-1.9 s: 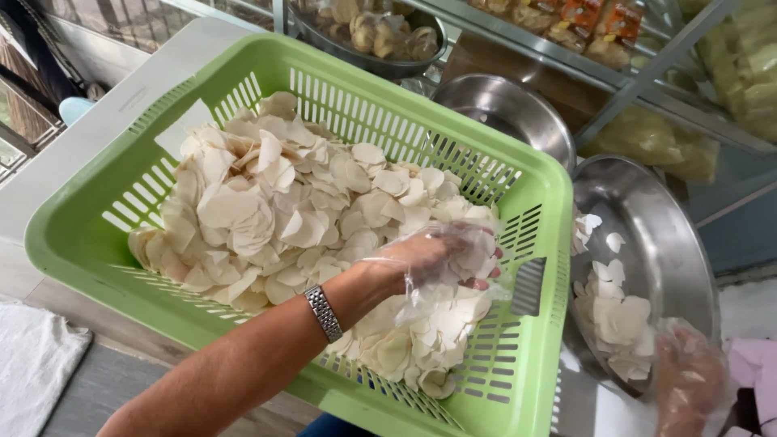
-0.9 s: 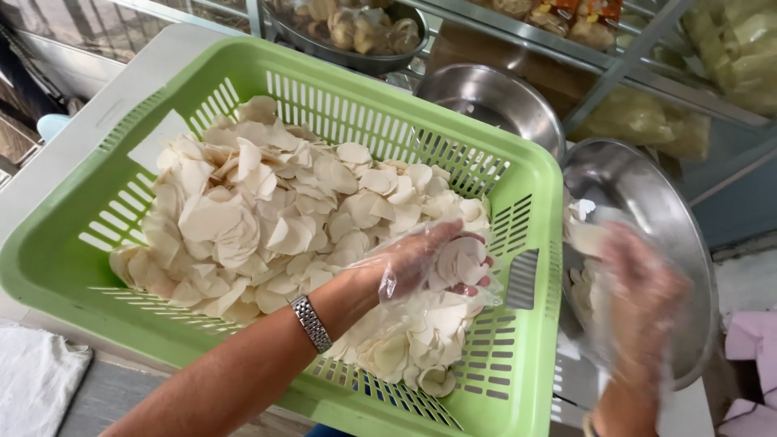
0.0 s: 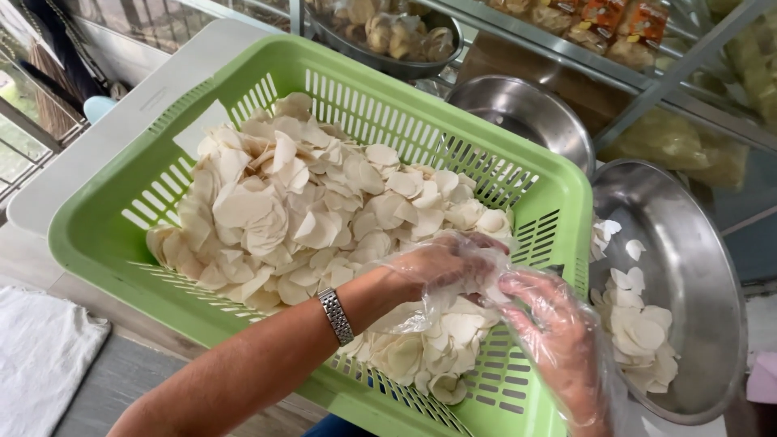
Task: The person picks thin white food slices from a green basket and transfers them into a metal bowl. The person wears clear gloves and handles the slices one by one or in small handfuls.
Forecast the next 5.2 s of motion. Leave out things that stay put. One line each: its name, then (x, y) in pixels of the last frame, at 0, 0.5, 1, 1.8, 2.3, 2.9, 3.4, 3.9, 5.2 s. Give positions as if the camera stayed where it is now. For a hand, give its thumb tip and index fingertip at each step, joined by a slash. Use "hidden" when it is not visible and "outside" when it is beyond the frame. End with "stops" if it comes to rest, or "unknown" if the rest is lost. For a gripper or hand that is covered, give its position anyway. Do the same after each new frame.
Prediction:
small handful of white slices: (476, 269) (490, 267) (481, 263) (486, 264) (480, 256) (472, 253) (475, 267) (471, 269) (452, 249)
small white slice piece: hidden (519, 284) (509, 284) (518, 284) (556, 279) hidden hidden hidden hidden
left hand: (497, 271)/(508, 260) (507, 280)/(515, 261) (501, 269)/(495, 251) (503, 288)/(498, 254) (495, 262)/(487, 241) (489, 252)/(483, 250) (486, 239)/(481, 246) (489, 241)/(489, 257) (460, 220)/(483, 227)
right hand: (507, 305)/(510, 281) (536, 297)/(535, 290) (529, 302)/(526, 291) (537, 290)/(529, 282) (584, 285)/(583, 278) (612, 225)/(589, 237) (527, 271)/(518, 265) (487, 284)/(504, 249) (601, 114)/(598, 118)

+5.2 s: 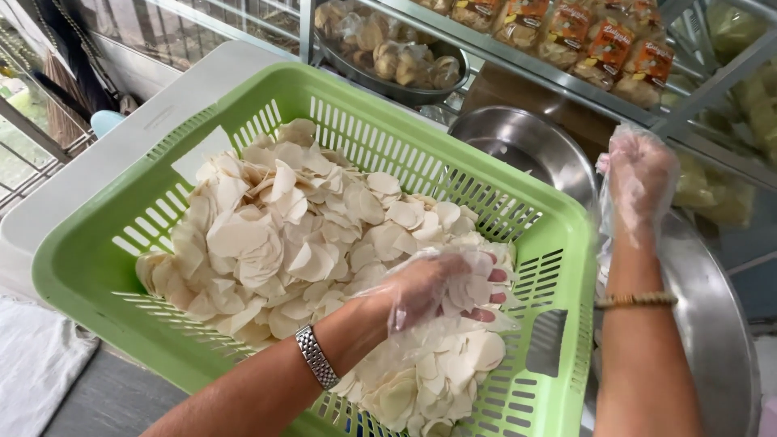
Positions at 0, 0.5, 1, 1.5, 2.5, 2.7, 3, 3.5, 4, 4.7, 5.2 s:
small handful of white slices: (467, 285) (489, 299) (483, 285) (467, 287) (498, 305) (496, 308) (494, 312) (487, 316) (477, 298) stops
small thin white slice: hidden hidden (581, 297) (697, 256) hidden hidden hidden hidden hidden hidden hidden
large oval white slice: hidden hidden hidden hidden hidden hidden (508, 315) (501, 307) (526, 288) (517, 279) (513, 292)
left hand: (477, 257)/(500, 264) (496, 274)/(492, 298) (497, 279)/(507, 275) (479, 262)/(494, 273) (512, 275)/(512, 270) (506, 278)/(510, 268) (512, 262)/(510, 280) (519, 270)/(538, 285) (498, 253)/(508, 289) (508, 292)/(495, 272) (503, 296)/(495, 285)
right hand: (621, 154)/(619, 158) (501, 325)/(522, 272) (598, 309)/(591, 310) (691, 272)/(686, 277) (511, 325)/(529, 284) (508, 329)/(526, 290) (509, 334)/(517, 290) (505, 331)/(511, 301) (559, 313)/(566, 305) (535, 318)/(547, 296) (547, 312)/(543, 302)

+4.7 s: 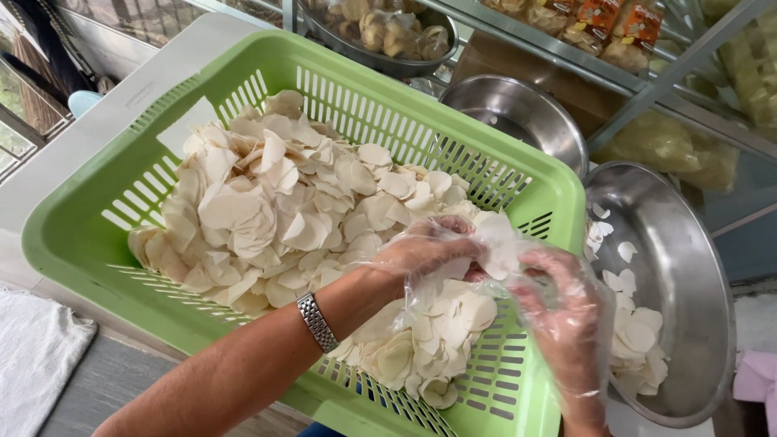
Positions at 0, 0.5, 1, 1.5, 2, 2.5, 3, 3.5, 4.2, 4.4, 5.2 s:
small handful of white slices: (454, 267) (451, 264) (445, 255) (439, 239) (448, 262) (462, 257) (468, 261) (466, 252) (446, 241) (444, 235) (452, 230)
large oval white slice: (495, 243) (492, 256) (488, 239) (481, 226) (489, 258) hidden hidden hidden hidden hidden hidden
white slice fragment: hidden hidden hidden hidden hidden hidden hidden (511, 275) (667, 155) (593, 109) hidden
left hand: (487, 255)/(474, 238) (482, 260)/(474, 250) (476, 245)/(470, 228) (464, 241)/(460, 229) (479, 249)/(479, 256) (475, 214)/(500, 236) (492, 226)/(508, 231) (478, 237)/(492, 226) (461, 214)/(475, 211) (466, 210)/(474, 215) (462, 207)/(484, 195)
right hand: (513, 280)/(524, 258) (525, 275)/(521, 265) (576, 270)/(574, 280) (617, 98)/(602, 112) (511, 251)/(507, 241) (677, 318)/(685, 316) (467, 292)/(484, 259) (530, 279)/(520, 268) (670, 164)/(680, 165) (600, 113)/(599, 111) (461, 246)/(466, 220)

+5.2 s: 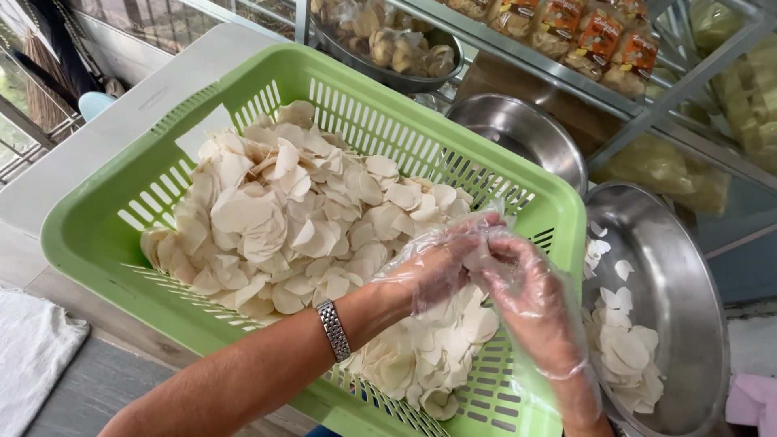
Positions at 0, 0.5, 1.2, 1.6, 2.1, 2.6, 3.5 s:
small handful of white slices: (475, 255) (477, 262) (473, 255) (485, 265) (477, 275) stops
round white slice: hidden hidden hidden hidden (487, 277) (517, 273) hidden
left hand: (489, 234)/(505, 221) (491, 248)/(508, 219) (480, 227)/(486, 235) (490, 248)/(503, 240) (485, 248)/(488, 282) (482, 236)/(496, 260) (490, 244)/(502, 251)
right hand: (482, 270)/(488, 245) (473, 278)/(485, 246) (678, 318)/(670, 318) (652, 303)/(665, 308) (490, 303)/(501, 272) (533, 289)/(541, 265) (657, 319)/(677, 321)

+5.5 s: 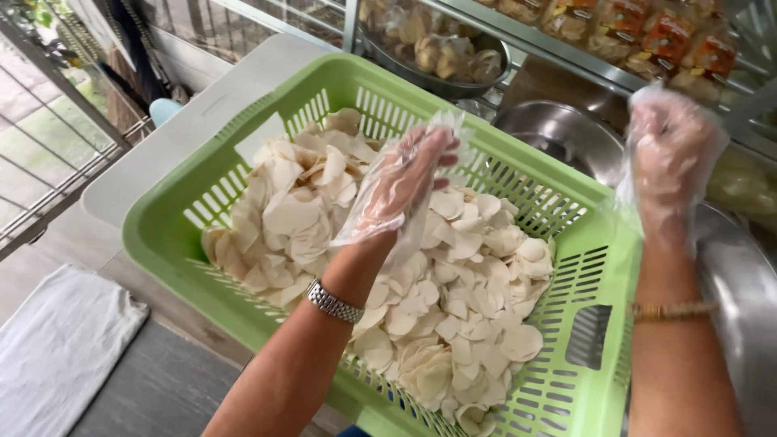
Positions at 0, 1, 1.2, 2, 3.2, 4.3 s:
large handful of white slices: hidden (438, 246) (435, 243) (579, 197) (527, 239) (552, 255)
left hand: (447, 131)/(459, 135) (479, 186)/(476, 178) (482, 181)/(480, 173) (513, 164)/(506, 190) (503, 193)/(575, 235) (530, 199)/(583, 280)
right hand: (641, 113)/(625, 125) (420, 264)/(414, 250) (430, 266)/(421, 256) (554, 230)/(559, 188) (523, 249)/(533, 217) outside

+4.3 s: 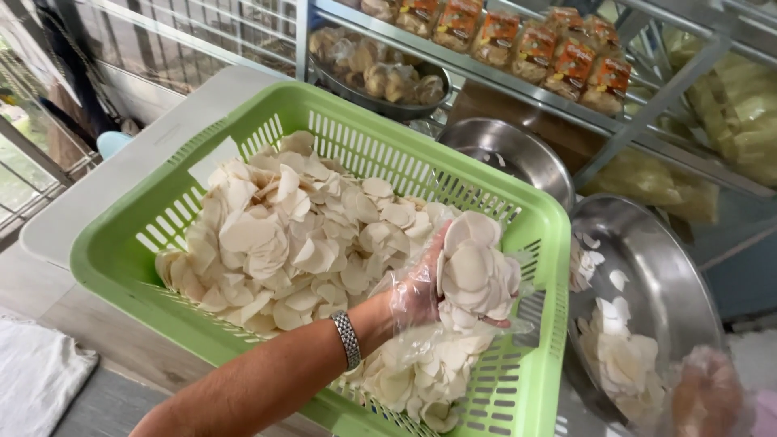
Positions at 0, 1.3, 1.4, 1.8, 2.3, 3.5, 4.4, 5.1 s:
large handful of white slices: (476, 267) (485, 293) (484, 290) (485, 304) (480, 292) (477, 293) (478, 287) (480, 296)
broad thin white slice: (476, 232) (500, 259) (501, 257) (503, 266) (527, 274) hidden hidden hidden
left hand: (454, 220)/(503, 286) (474, 237)/(524, 284) (475, 243)/(521, 288) (487, 249)/(507, 299) (477, 223)/(515, 268) (464, 231)/(507, 262) (464, 228)/(508, 259) (467, 231)/(506, 280)
right hand: (698, 355)/(691, 357) (671, 331)/(672, 335) (639, 294)/(637, 298) (499, 272)/(499, 247) (534, 259)/(544, 253) (576, 309)/(580, 290) (640, 331)/(635, 327) (521, 291)/(520, 286)

